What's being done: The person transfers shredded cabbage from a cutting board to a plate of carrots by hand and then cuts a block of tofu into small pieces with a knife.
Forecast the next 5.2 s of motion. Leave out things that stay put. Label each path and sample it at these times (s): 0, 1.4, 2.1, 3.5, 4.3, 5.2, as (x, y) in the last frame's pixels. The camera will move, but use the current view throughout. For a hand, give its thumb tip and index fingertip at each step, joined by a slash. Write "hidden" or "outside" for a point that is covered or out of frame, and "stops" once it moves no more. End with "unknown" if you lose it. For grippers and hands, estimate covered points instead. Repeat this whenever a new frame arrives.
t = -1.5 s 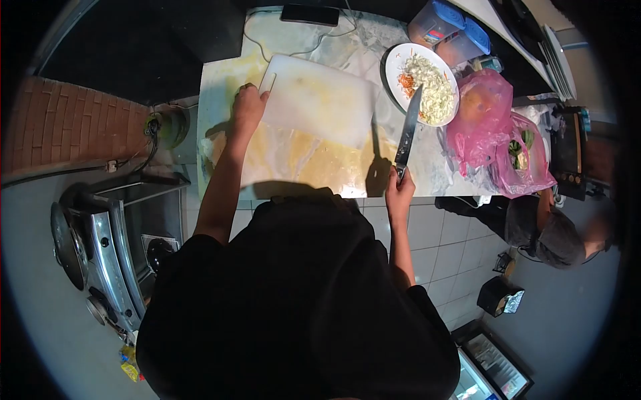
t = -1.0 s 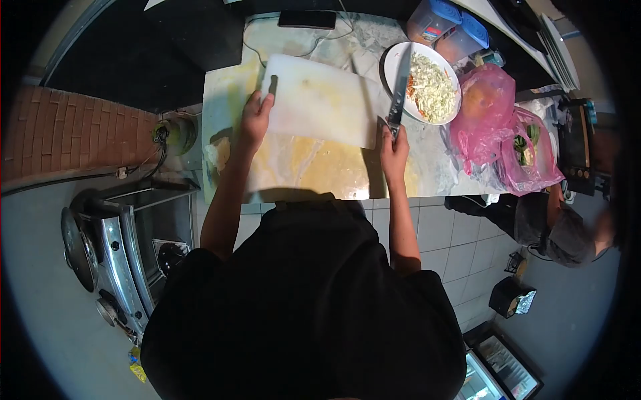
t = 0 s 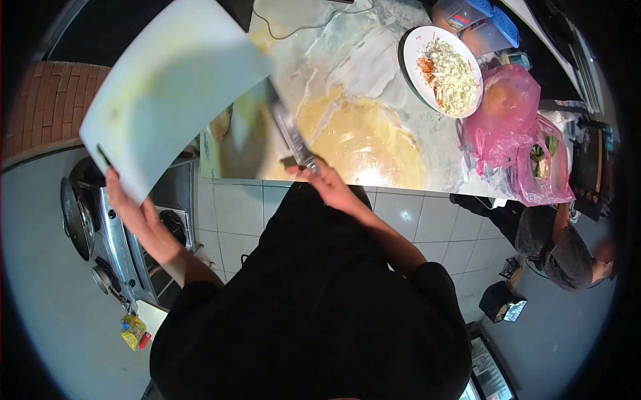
white plastic cutting board: (170, 95) (131, 110) (236, 71) (323, 98) stops
long kitchen knife: (289, 130) (261, 76) (431, 162) (388, 112) (393, 94) (388, 91)
block of white tofu: (220, 123) (220, 123) hidden (223, 118) (326, 99) (326, 99)
left hand: (108, 176)/(114, 160) (104, 206)/(107, 191) (160, 140)/(168, 127) (232, 129)/(214, 112) (308, 103)/(297, 96) (314, 105)/(304, 80)
right hand: (310, 164)/(296, 158) (271, 105)/(267, 102) (410, 190)/(409, 179) (400, 150)/(407, 144) (399, 135)/(403, 138) (388, 130)/(382, 140)

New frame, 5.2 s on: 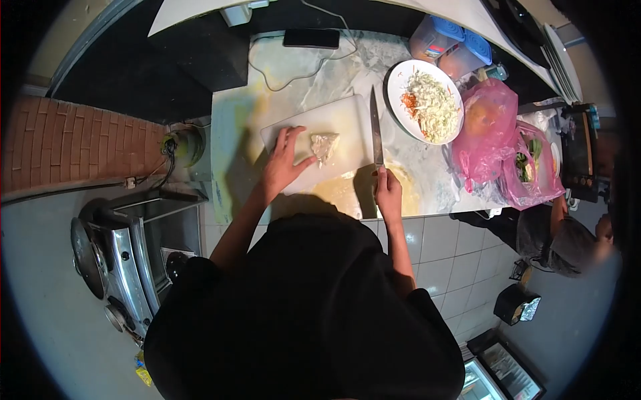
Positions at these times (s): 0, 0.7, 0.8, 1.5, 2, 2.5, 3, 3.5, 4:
long kitchen knife: (377, 133) (362, 130) (360, 126) (356, 136) (358, 137) (352, 136) (355, 137) (347, 134) (340, 138)
block of white tofu: (322, 146) (337, 141) (341, 141) (339, 150) (343, 141) (342, 143) (349, 144) (345, 141) (325, 145)
left hand: (314, 155)/(303, 133) (323, 148)/(320, 137) (327, 147)/(323, 133) (344, 161)/(337, 148) (342, 147)/(337, 137) (339, 153)/(338, 141) (345, 148)/(347, 135) (341, 148)/(342, 135) (325, 155)/(317, 144)
right hand: (380, 169)/(375, 178) (371, 165)/(368, 172) (369, 163)/(367, 170) (366, 170)/(364, 178) (368, 174)/(366, 180) (365, 179)/(366, 182) (364, 174)/(360, 182) (356, 162)/(362, 167) (354, 173)/(357, 177)

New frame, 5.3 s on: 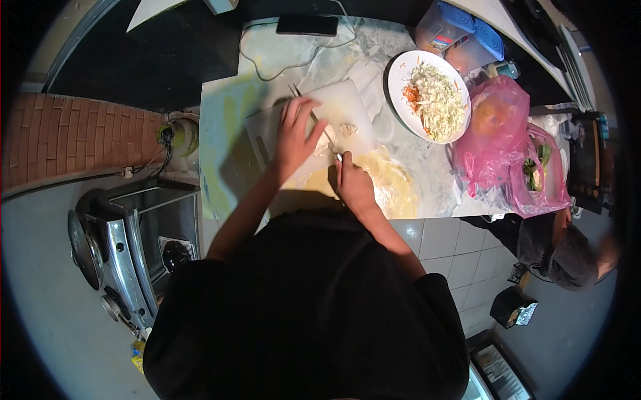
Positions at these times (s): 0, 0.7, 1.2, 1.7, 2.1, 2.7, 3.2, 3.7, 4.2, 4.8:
long kitchen knife: (320, 128) (319, 128) (321, 133) (357, 115) (374, 122) (375, 127) (365, 127) (361, 128) (355, 125) (355, 122)
block of white tofu: (322, 140) (322, 140) (322, 140) (299, 137) stops
left hand: (325, 121)/(318, 105) (344, 84)/(341, 80) (324, 88)/(326, 77) (301, 153)/(296, 129) (352, 141)/(357, 126) (360, 135)/(361, 122) (353, 135)/(351, 124) stops
right hand: (338, 163)/(346, 163) (333, 162)/(346, 165) (334, 161)/(342, 163) (362, 159)/(366, 162) (377, 162)/(376, 171) (375, 167)/(377, 171) (371, 165)/(371, 168) (365, 168)/(369, 167) (360, 163)/(369, 165) (359, 155)/(367, 158)

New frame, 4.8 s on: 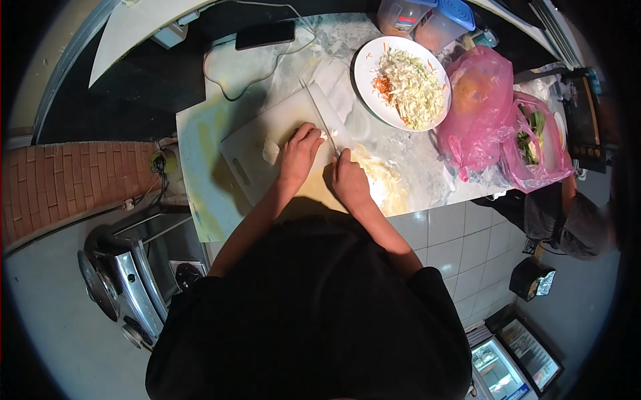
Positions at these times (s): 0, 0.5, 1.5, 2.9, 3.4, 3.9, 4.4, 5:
long kitchen knife: (324, 126) (328, 124) (339, 127) (326, 122) (325, 126) (328, 123) (326, 128) (314, 128)
left hand: (322, 140)/(320, 134) (323, 140)/(321, 134) (326, 134)/(326, 125) (322, 133)/(323, 131) (322, 134)/(322, 132) (321, 132)/(317, 124) (309, 138)/(305, 129) (312, 136)/(305, 134)
right hand: (335, 160)/(344, 161) (336, 161)/(346, 162) (350, 166)/(354, 165) (336, 157)/(345, 159) (336, 161)/(345, 164) (339, 161)/(347, 163) (338, 163)/(346, 167) (324, 158)/(334, 162)

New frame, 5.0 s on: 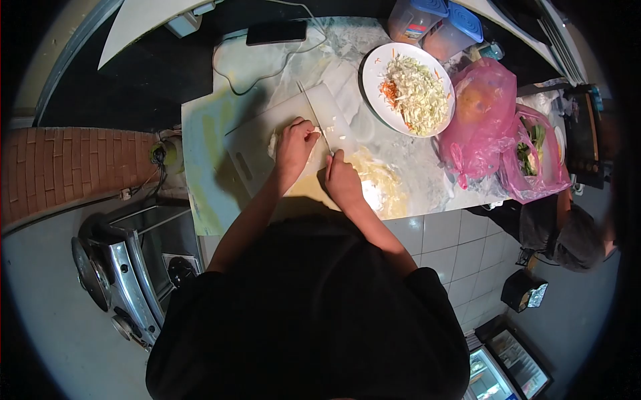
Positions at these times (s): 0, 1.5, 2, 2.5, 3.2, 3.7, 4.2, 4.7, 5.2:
long kitchen knife: (320, 127) (337, 124) (338, 122) (330, 126) (324, 126) (328, 123) (337, 125) (332, 125) (326, 125)
left hand: (317, 135)/(311, 133) (323, 138)/(322, 127) (328, 123)/(321, 121) (318, 121)/(312, 118) (317, 126)/(317, 125) (316, 126)/(314, 126) (316, 123)/(323, 113) (321, 127)/(318, 124) (321, 128)/(319, 126)
right hand: (329, 158)/(337, 162) (346, 160)/(351, 167) (349, 159)/(353, 167) (342, 162)/(348, 168) (334, 160)/(344, 164) (343, 159)/(349, 166) (347, 160)/(351, 167) (340, 160)/(347, 168) (333, 154)/(342, 159)

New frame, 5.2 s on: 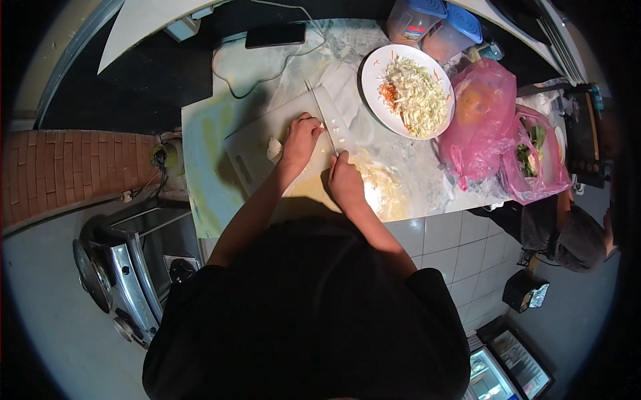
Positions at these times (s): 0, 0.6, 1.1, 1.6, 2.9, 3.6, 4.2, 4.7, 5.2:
left hand: (321, 131)/(318, 129) (321, 130)/(317, 126) (318, 129)/(319, 127) (318, 130)/(317, 126) (315, 128)/(314, 125) (311, 142)/(308, 133) (303, 131)/(295, 123) (303, 139)/(301, 127) (314, 135)/(306, 126)
right hand: (333, 157)/(342, 162) (335, 161)/(342, 167) (331, 156)/(340, 161) (333, 159)/(341, 165) (332, 158)/(340, 164) (338, 169)/(342, 174) (333, 169)/(337, 174) (338, 166)/(344, 171) (333, 164)/(339, 169)

